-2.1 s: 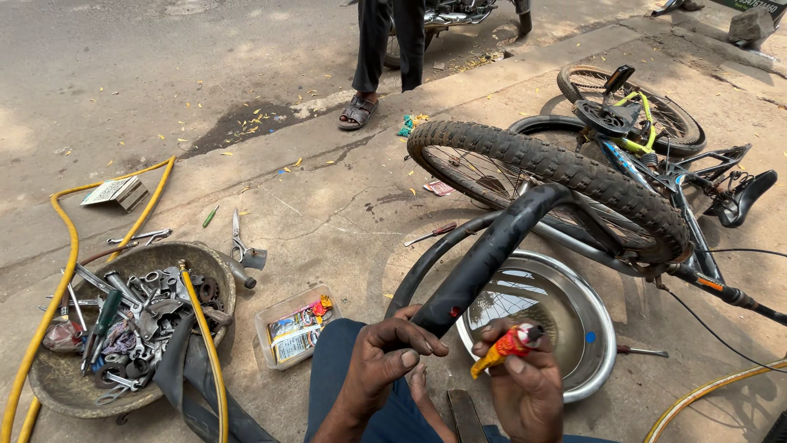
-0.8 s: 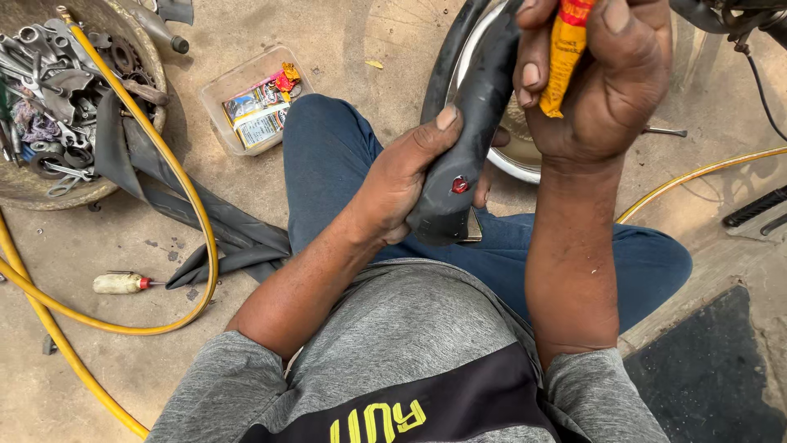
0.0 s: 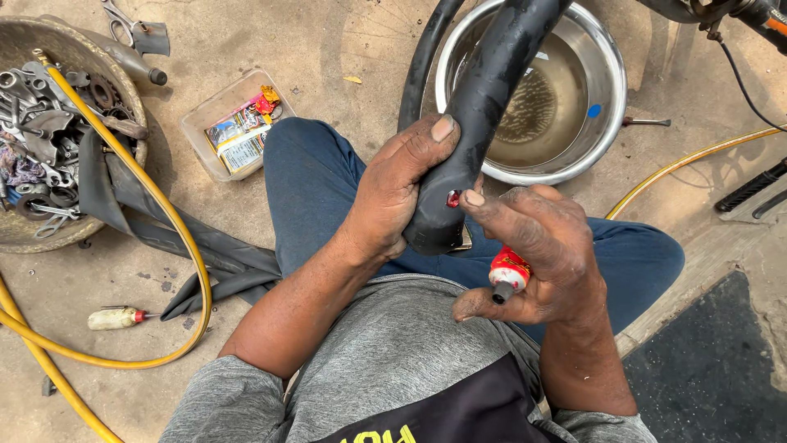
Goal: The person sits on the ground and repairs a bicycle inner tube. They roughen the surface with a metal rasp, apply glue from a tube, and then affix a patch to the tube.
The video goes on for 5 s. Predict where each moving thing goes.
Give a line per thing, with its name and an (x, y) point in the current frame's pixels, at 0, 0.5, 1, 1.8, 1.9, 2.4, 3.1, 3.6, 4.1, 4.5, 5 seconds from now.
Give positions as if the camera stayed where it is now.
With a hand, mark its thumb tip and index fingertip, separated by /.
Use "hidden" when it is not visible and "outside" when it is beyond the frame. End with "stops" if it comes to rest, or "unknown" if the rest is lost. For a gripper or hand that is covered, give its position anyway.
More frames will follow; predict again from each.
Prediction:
black bicycle inner tube: (480, 117) (472, 126) (477, 129) (471, 117) (459, 119) (474, 117) (475, 151) (519, 307) hidden hidden hidden
red and yellow glue tube: (509, 271) (514, 280) (509, 274) (489, 265) (480, 287) (481, 288) (611, 267) (586, 215) (523, 204) (479, 218) (251, 192)
left hand: (440, 122)/(471, 145) (442, 125)/(471, 150) (445, 124)/(465, 149) (443, 129)/(470, 138) (438, 122)/(461, 141) (441, 124)/(464, 145) (427, 151)/(453, 150) (432, 225)/(448, 201) (462, 237)/(458, 161) (457, 249)/(467, 197) (274, 190)/(264, 161)
right hand: (450, 325)/(468, 200) (451, 315)/(463, 196) (443, 303)/(459, 194) (433, 303)/(458, 195) (435, 321)/(445, 220) (436, 317)/(443, 216) (632, 301)/(578, 202) (682, 200)/(573, 156) (565, 177)/(513, 145) (450, 221)/(445, 160) (598, 396)/(558, 342)

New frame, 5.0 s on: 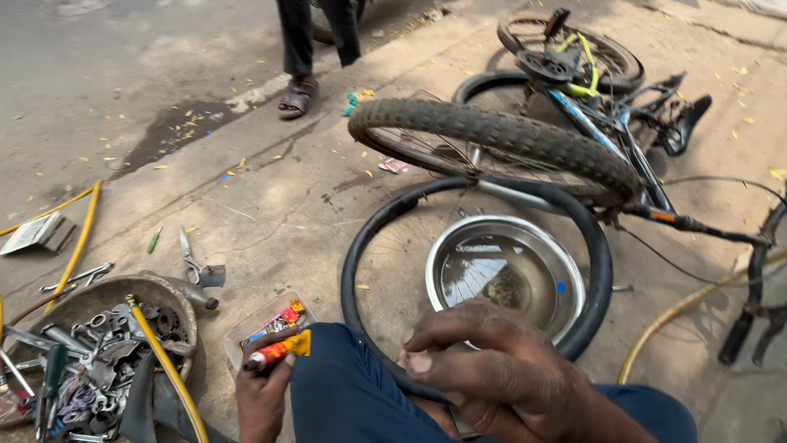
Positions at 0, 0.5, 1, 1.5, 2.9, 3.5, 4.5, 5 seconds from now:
black bicycle inner tube: (588, 326) (588, 326) (588, 326) (446, 354) (499, 365) (542, 338) stops
red and yellow glue tube: (278, 351) (238, 332) (244, 327) (290, 311) stops
yellow-edged plastic packet of patches: (261, 336) (261, 336) (261, 336) (286, 321) (246, 332) (360, 361) (360, 363) (355, 373)
left hand: (293, 357)/(288, 334) (220, 357)/(209, 338) (264, 326)/(249, 317) (286, 315)/(289, 294) (259, 346)/(236, 317) (356, 384)/(358, 348) (350, 382)/(355, 370) (356, 401)/(352, 349)
right hand: (455, 398)/(431, 369) outside (479, 387)/(469, 358) (480, 392)/(475, 363) (436, 389)/(432, 365) (401, 380)/(394, 374) (380, 388)/(387, 365) (380, 393)/(382, 375)

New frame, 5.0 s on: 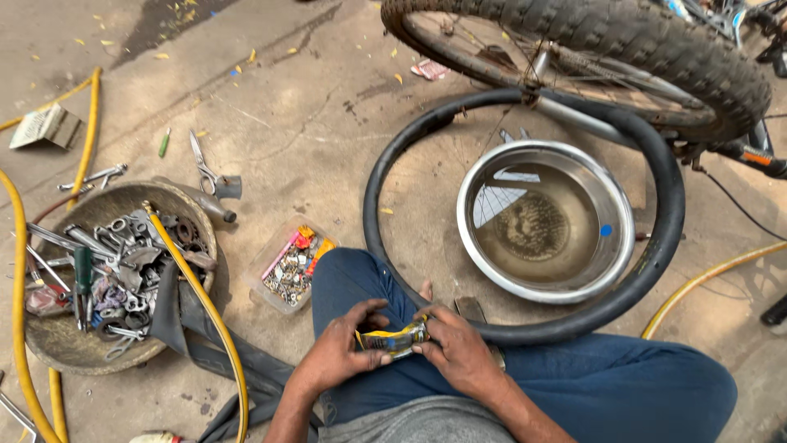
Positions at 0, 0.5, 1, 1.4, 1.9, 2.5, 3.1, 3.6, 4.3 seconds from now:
yellow-edged plastic packet of patches: (393, 340) (407, 332) (412, 324) (416, 314) (398, 308) (403, 282) (238, 270) (281, 279) (281, 279)
small round rubber patch: hidden hidden hidden hidden hidden (437, 303) (475, 289) (463, 293) (469, 299)
left hand: (390, 358)/(386, 301) (389, 335)/(394, 329) (389, 340)/(396, 327) (409, 333)/(403, 321) (389, 326)/(388, 314) (426, 305)/(417, 285) (259, 268)/(248, 263) (395, 296)/(386, 267) (455, 292)/(466, 299)
right hand: (414, 348)/(417, 329) (423, 325)/(419, 305) (432, 324)/(428, 305) (448, 320)/(445, 314) (469, 303)/(462, 297) (445, 303)/(440, 302) (485, 290)/(478, 287) (471, 297)/(473, 281) (483, 296)/(483, 294)

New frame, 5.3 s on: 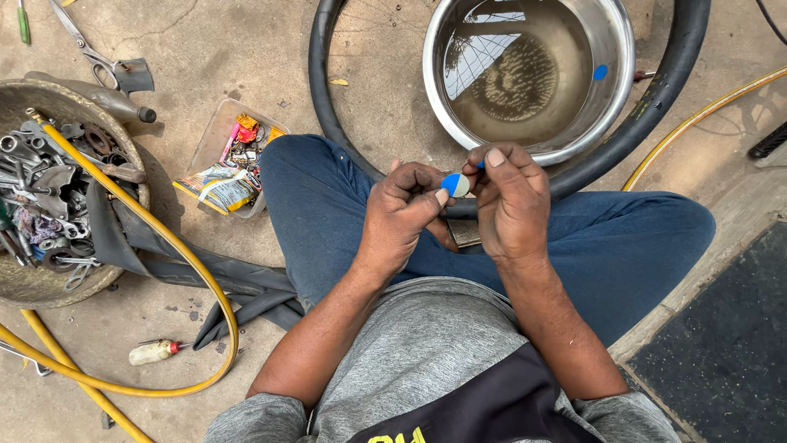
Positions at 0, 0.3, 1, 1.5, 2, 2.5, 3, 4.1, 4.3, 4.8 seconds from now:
black bicycle inner tube: (615, 150) (615, 150) (615, 150) (615, 150) (601, 179) (491, 160) (557, 167) (468, 163) (450, 179) (480, 177)
small round rubber patch: (456, 185) (448, 180) (455, 182) (457, 185) (439, 227) (526, 189) (659, 206) (384, 189) (364, 213) (395, 221)
blue patch backing piece: (450, 183) (444, 179) (449, 176) (419, 167) (498, 40) stops
blue patch backing piece: (480, 164) (472, 170) (477, 168) (478, 169) (505, 165) (535, 160) (680, 164) hidden hidden (407, 208)
left hand: (443, 197)/(445, 190) (436, 187)/(439, 183) (445, 189)/(448, 176) (408, 163)/(416, 164) (322, 170)/(315, 151) (321, 178)/(295, 152) (462, 165)/(466, 87) (352, 279)/(355, 261) (299, 228)/(318, 215) (430, 91)/(397, 48)
right hand: (495, 154)/(481, 153) (472, 177)/(462, 167) (468, 173)/(460, 176) (468, 171)/(462, 175) (435, 219)/(441, 217) (532, 175)/(527, 180) (671, 189)/(653, 195) (385, 188)/(389, 182) (372, 205)/(374, 199) (401, 219)/(401, 210)

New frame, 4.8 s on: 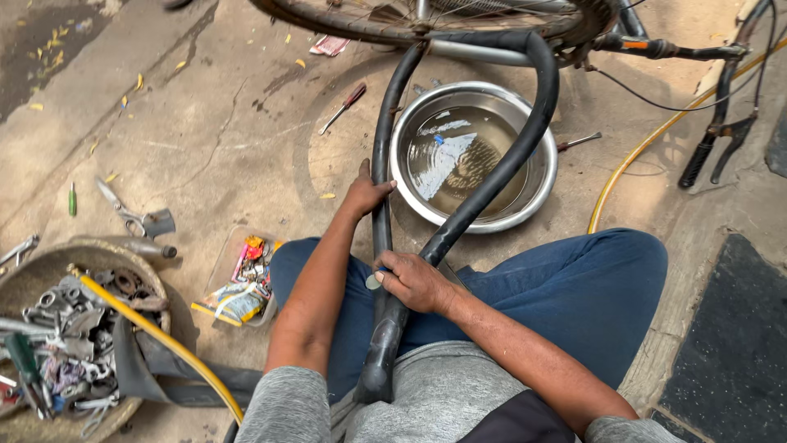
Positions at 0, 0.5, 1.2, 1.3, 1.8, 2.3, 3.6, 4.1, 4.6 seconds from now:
black bicycle inner tube: (443, 240) (472, 227) (404, 241) (412, 248) (421, 243) (424, 250) stops
small round rubber patch: (374, 281) (536, 129) (397, 174) (404, 183) (420, 177) (422, 185) stops
blue patch backing piece: (382, 268) (573, 127) (413, 164) (417, 172) hidden hidden hidden hidden hidden
left hand: (394, 183)/(364, 157) (338, 257)/(348, 212) (373, 253)/(364, 249) (379, 239)/(369, 232) (367, 181)/(372, 166) (376, 171)/(370, 166) (371, 177)/(362, 171) (364, 178)/(364, 174) (387, 173)/(383, 179)
right hand: (379, 277)/(378, 271) (562, 122)/(561, 118) (407, 174)/(409, 171) (409, 176)/(411, 172) (429, 173)/(430, 169) (433, 181)/(432, 180) stops

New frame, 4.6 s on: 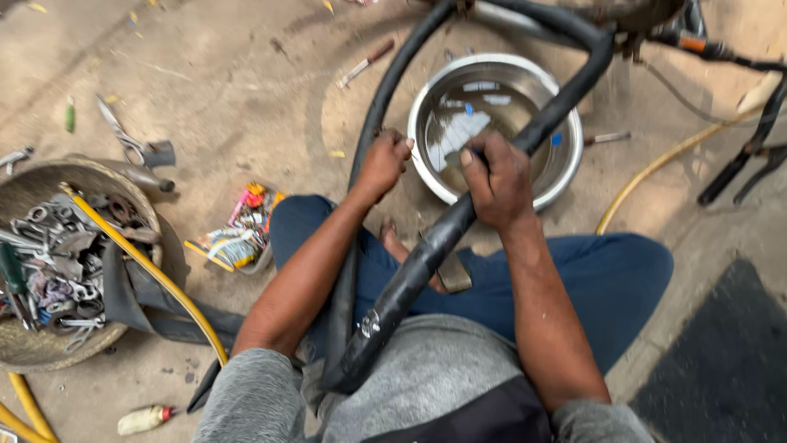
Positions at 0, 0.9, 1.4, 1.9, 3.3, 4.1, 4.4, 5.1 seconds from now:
black bicycle inner tube: (445, 231) (455, 230) (456, 227) (459, 216) (464, 223) (457, 222) (458, 215) (463, 211)
small round rubber patch: (455, 159) (483, 237) (464, 243) (455, 234) (455, 239) (444, 243) (441, 238) (442, 235)
left hand: (412, 142)/(406, 148) (432, 284)/(428, 285) (435, 285)/(431, 285) (434, 282)/(431, 281) (433, 291)/(427, 288) (425, 283)/(417, 279) (422, 254)/(413, 262) (424, 274)/(416, 272)
right hand: (466, 156)/(469, 154) (498, 239)/(504, 235) (461, 255)/(471, 252) (480, 262)/(476, 249) (452, 251)/(434, 238) (458, 241)/(443, 233) (448, 247)/(428, 232) (445, 243)/(425, 222)

